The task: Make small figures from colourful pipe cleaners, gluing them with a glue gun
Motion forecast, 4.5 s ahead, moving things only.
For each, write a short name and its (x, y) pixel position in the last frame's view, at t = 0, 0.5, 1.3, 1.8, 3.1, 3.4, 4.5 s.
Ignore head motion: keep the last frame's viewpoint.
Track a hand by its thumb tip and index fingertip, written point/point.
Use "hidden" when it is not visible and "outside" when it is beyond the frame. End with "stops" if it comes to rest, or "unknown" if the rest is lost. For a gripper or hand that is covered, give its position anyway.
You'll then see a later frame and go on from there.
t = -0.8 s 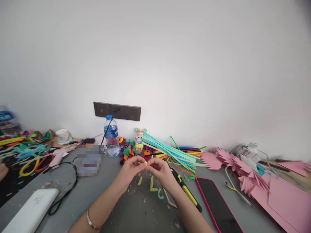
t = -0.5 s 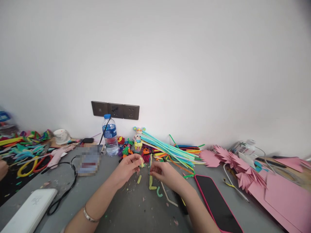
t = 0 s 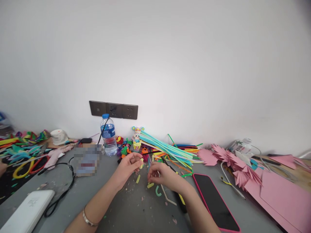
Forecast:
small coiled pale yellow pipe cleaner piece: (141, 163) (143, 166) (147, 169) (144, 162) (144, 162) (144, 163) (146, 177)
long pale yellow pipe cleaner: (149, 170) (159, 154) (155, 162) (155, 158) (157, 160) (159, 162) (161, 156)
left hand: (143, 160)/(142, 158) (146, 162)/(145, 161) (151, 169)/(148, 164) (145, 162)/(144, 164) (143, 161)/(140, 157) (142, 160)/(137, 154) (149, 172)/(145, 168)
right hand: (149, 180)/(148, 181) (161, 153)/(162, 155) (167, 146)/(166, 149) (165, 147)/(161, 147) (147, 160)/(148, 163) (147, 162)/(147, 163) (152, 161)/(151, 163)

